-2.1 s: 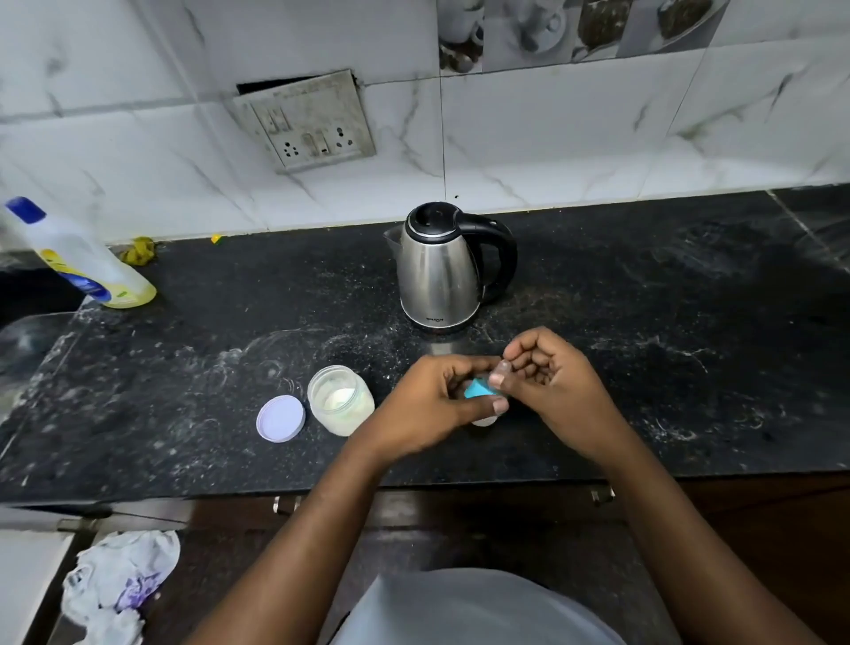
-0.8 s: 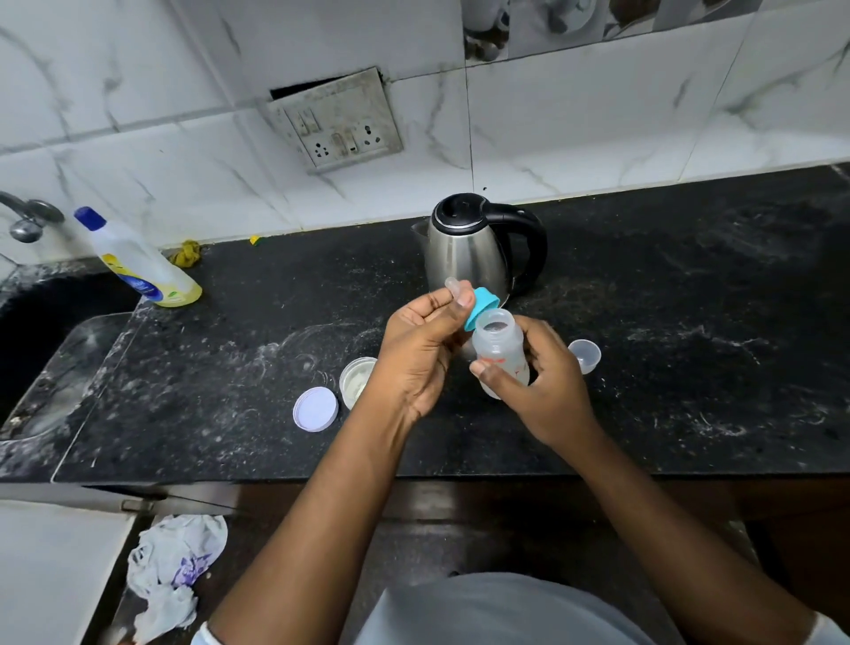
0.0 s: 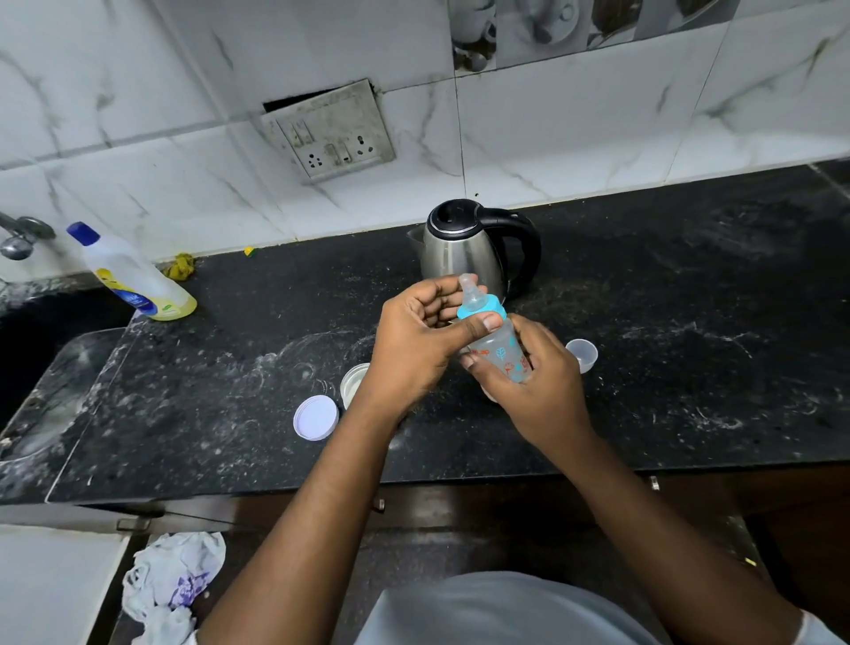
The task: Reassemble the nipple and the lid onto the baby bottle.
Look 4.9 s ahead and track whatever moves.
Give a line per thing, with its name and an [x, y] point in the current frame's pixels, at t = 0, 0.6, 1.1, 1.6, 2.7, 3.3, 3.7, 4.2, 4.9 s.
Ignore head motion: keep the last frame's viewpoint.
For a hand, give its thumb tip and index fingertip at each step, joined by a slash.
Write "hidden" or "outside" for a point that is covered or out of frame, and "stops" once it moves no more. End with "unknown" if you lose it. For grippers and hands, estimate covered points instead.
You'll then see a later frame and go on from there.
clear printed baby bottle: [501, 356] [492, 364] [494, 367] [497, 368] [505, 372] [487, 353] [492, 373] [501, 379] [485, 363]
nipple with blue screw ring: [478, 305] [475, 307] [479, 319] [479, 316] [495, 318] [484, 308] [483, 321] [493, 321] [486, 319]
left hand: [491, 323]/[472, 286] [492, 325]/[455, 260] [485, 323]/[457, 266] [521, 329]/[474, 273] [549, 397]/[544, 365] [518, 363]/[515, 332] [519, 387]/[521, 361] [529, 405]/[535, 385] [523, 364]/[516, 354]
right hand: [468, 354]/[490, 326] [469, 355]/[476, 322] [467, 360]/[479, 322] [474, 360]/[480, 320] [482, 332]/[420, 329] [456, 343]/[454, 331] [459, 358]/[449, 335] [462, 363]/[461, 351] [459, 345]/[461, 341]

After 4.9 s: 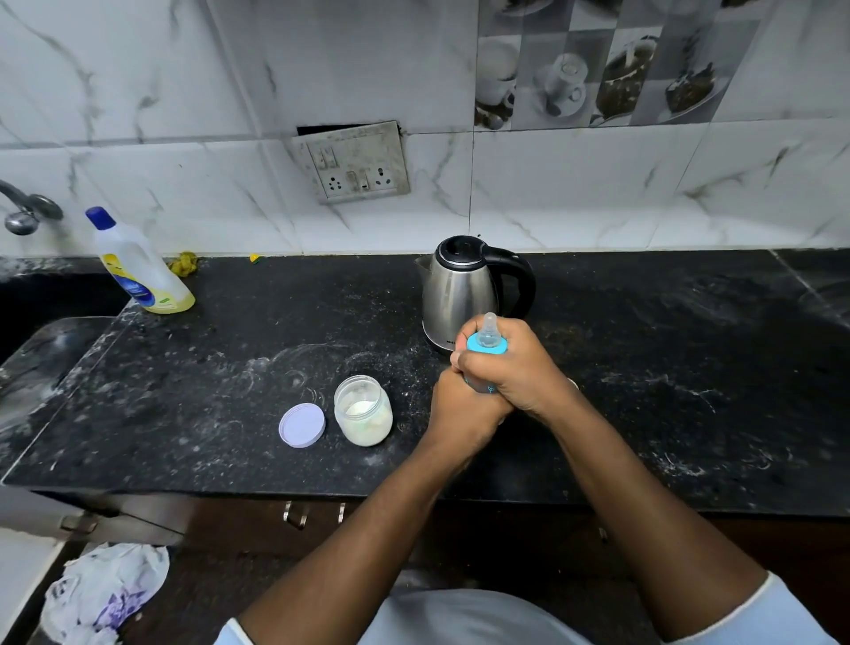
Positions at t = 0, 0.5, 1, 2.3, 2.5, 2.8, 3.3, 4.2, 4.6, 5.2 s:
clear printed baby bottle: [481, 382] [483, 391] [500, 393] [474, 392] [474, 399] [474, 394] [474, 396] [478, 416] [482, 410] [485, 405]
nipple with blue screw ring: [487, 340] [486, 350] [500, 336] [470, 348] [473, 359] [479, 359] [481, 367] [483, 386] [483, 378] [493, 378]
clear plastic bottle cap: hidden hidden hidden [558, 392] [554, 393] [545, 326] [500, 340] [492, 373] [492, 367] [497, 351]
left hand: [515, 387]/[510, 377] [516, 401]/[513, 362] [526, 418]/[527, 396] [516, 395]/[487, 373] [516, 402]/[490, 378] [499, 413]/[490, 378] [497, 419]/[495, 377] [499, 441]/[499, 400] [502, 437]/[502, 401] [503, 427]/[505, 392]
right hand: [460, 361]/[462, 358] [449, 369]/[457, 359] [462, 362]/[468, 359] [544, 403]/[553, 364] [546, 402]/[550, 375] [525, 355]/[540, 310] [505, 362]/[481, 324] [499, 398]/[462, 367] [480, 390]/[488, 373] [474, 362]/[492, 359]

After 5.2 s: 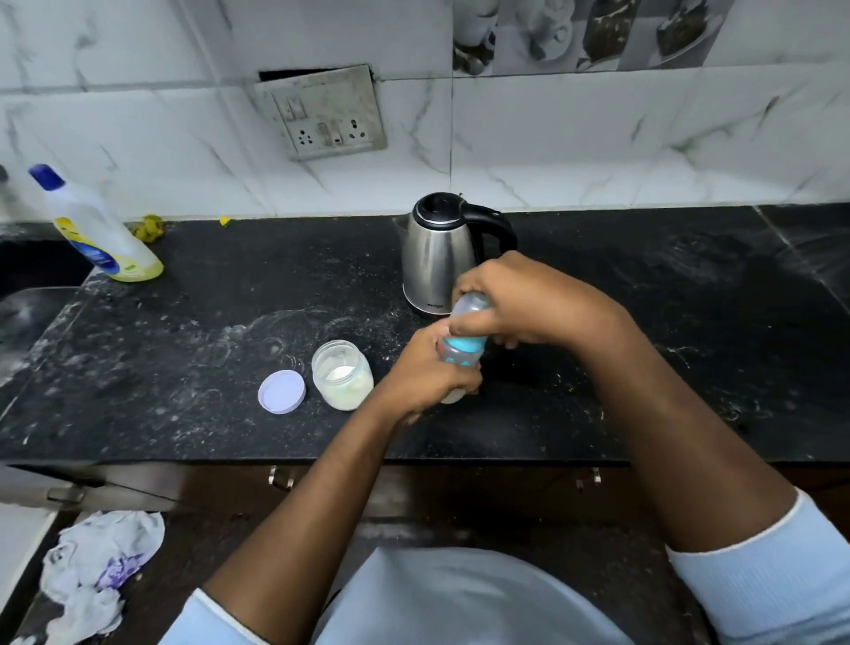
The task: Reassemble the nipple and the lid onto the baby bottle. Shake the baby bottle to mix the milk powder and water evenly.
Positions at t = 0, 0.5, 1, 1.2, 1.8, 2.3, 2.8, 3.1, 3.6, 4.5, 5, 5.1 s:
clear printed baby bottle: [458, 364] [439, 344] [447, 381] [452, 410] [488, 386] [504, 369] [506, 361] [490, 388] [483, 384] [498, 338] [506, 330] [494, 380]
nipple with blue screw ring: [466, 338] [449, 313] [451, 349] [454, 376] [505, 340] [528, 323] [527, 313] [496, 339] [488, 335] [526, 292] [533, 283] [495, 329]
clear plastic bottle cap: [470, 310] [458, 285] [453, 332] [455, 359] [510, 324] [535, 310] [533, 297] [498, 320] [489, 318] [533, 280] [540, 271] [495, 310]
left hand: [476, 386]/[479, 352] [461, 368]/[460, 336] [477, 414]/[454, 364] [477, 446]/[459, 379] [418, 421]/[409, 391] [452, 409]/[419, 368] stops
right hand: [445, 321]/[464, 318] [431, 294]/[464, 301] [442, 393]/[456, 305] [451, 424]/[451, 337] [500, 383]/[511, 306] [511, 364]/[531, 298] [512, 359]/[527, 289] [498, 376]/[500, 297] [488, 371]/[490, 296] [505, 338]/[522, 278] [514, 329]/[529, 267] [500, 364]/[494, 287]

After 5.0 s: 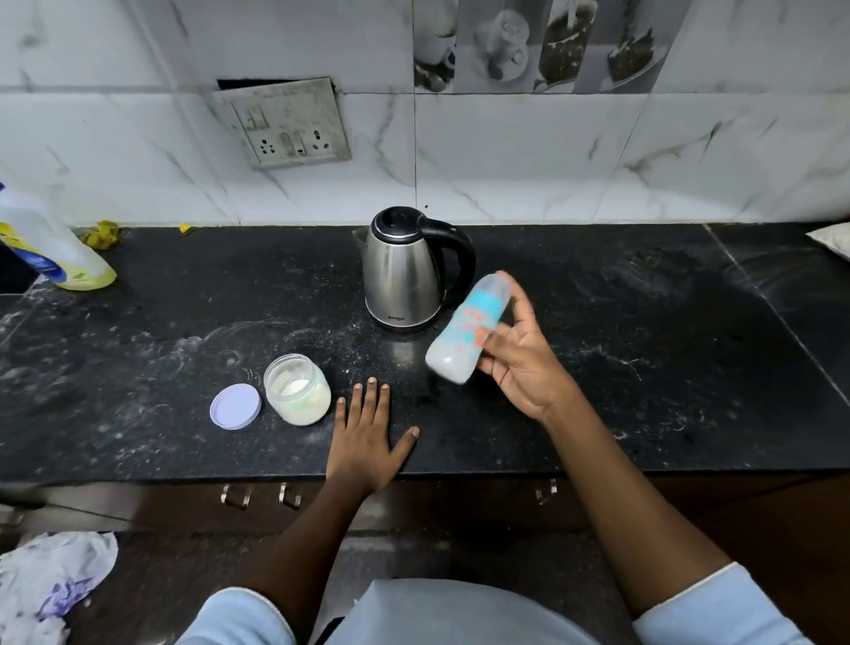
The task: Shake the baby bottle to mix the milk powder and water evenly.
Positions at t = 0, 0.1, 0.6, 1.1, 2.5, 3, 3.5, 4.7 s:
clear printed baby bottle: [460, 347] [446, 398] [457, 382] [455, 379] [462, 374] [458, 369] [464, 363] [461, 380]
nipple with blue screw ring: [486, 301] [448, 346] [461, 330] [463, 328] [474, 322] [473, 318] [479, 315] [471, 331]
clear plastic bottle cap: [493, 289] [448, 327] [463, 313] [466, 311] [477, 307] [478, 303] [485, 300] [474, 315]
right hand: [467, 346]/[483, 284] [452, 381]/[448, 304] [461, 367]/[461, 290] [458, 367]/[464, 293] [468, 358]/[479, 289] [464, 356]/[475, 290] [470, 351]/[481, 289] [465, 362]/[475, 297]

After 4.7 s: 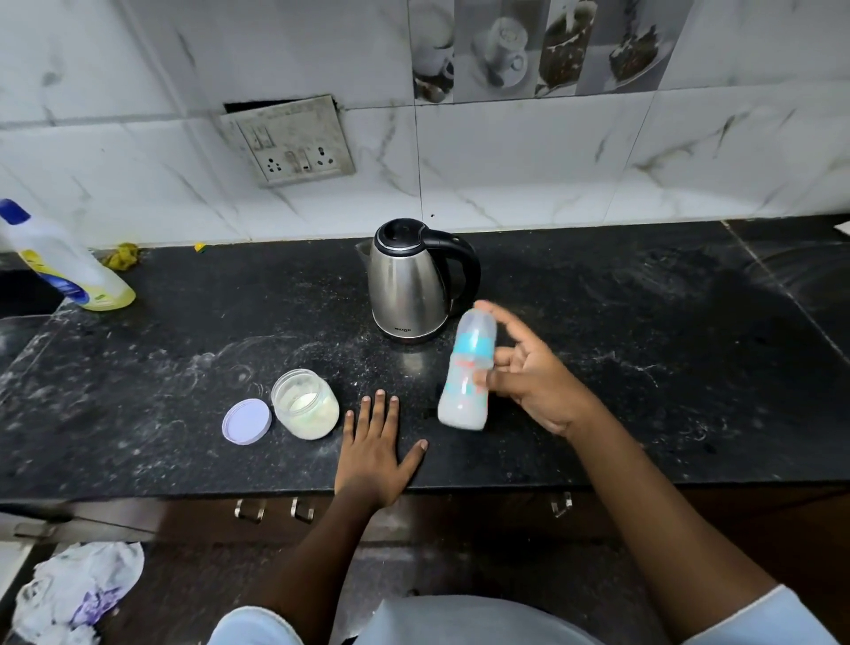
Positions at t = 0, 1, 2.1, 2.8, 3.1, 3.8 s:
clear printed baby bottle: [465, 392] [466, 370] [463, 379] [479, 351] [463, 382] [471, 365]
nipple with blue screw ring: [474, 342] [483, 322] [477, 329] [503, 307] [478, 333] [496, 323]
clear plastic bottle cap: [477, 326] [489, 307] [481, 312] [511, 292] [482, 318] [503, 309]
right hand: [468, 374]/[477, 308] [471, 360]/[484, 297] [471, 362]/[484, 297] [484, 347]/[505, 287] [473, 366]/[485, 302] [482, 356]/[501, 299]

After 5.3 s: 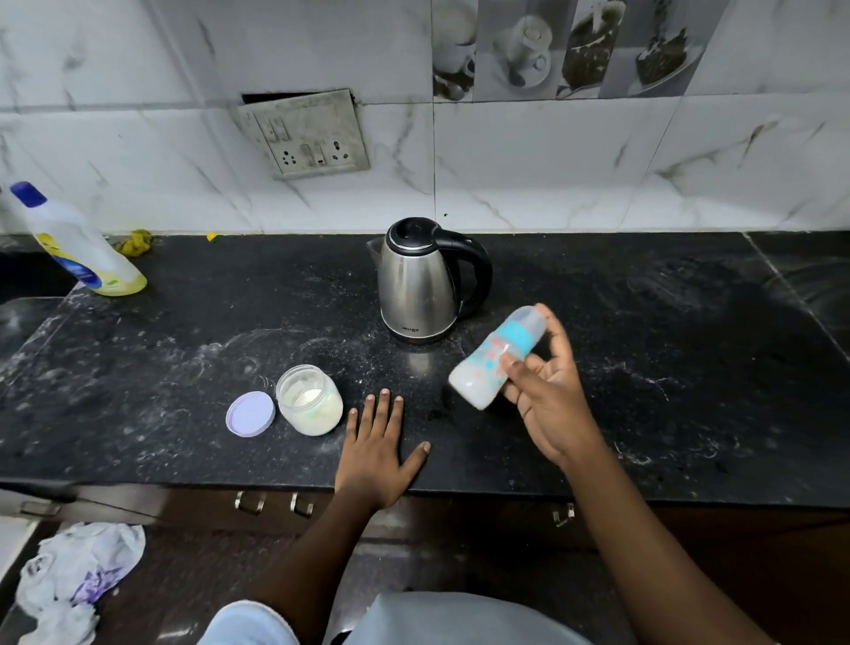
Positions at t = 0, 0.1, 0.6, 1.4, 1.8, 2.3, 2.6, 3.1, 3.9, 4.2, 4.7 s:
clear printed baby bottle: [483, 372] [474, 389] [483, 372] [475, 400] [491, 378] [484, 389] [483, 373] [491, 365] [477, 387] [469, 411] [469, 410]
nipple with blue screw ring: [518, 332] [501, 343] [515, 332] [492, 350] [522, 339] [510, 344] [517, 336] [524, 328] [502, 342] [477, 358] [478, 358]
clear plastic bottle cap: [529, 321] [507, 330] [524, 320] [496, 334] [529, 327] [517, 331] [527, 324] [534, 317] [508, 327] [481, 342] [482, 342]
right hand: [496, 369]/[524, 314] [485, 378]/[509, 318] [496, 365]/[522, 313] [486, 383]/[500, 320] [501, 370]/[523, 322] [493, 379]/[515, 325] [492, 372]/[518, 319] [500, 362]/[524, 311] [488, 371]/[510, 318] [475, 387]/[487, 322] [477, 388]/[487, 326]

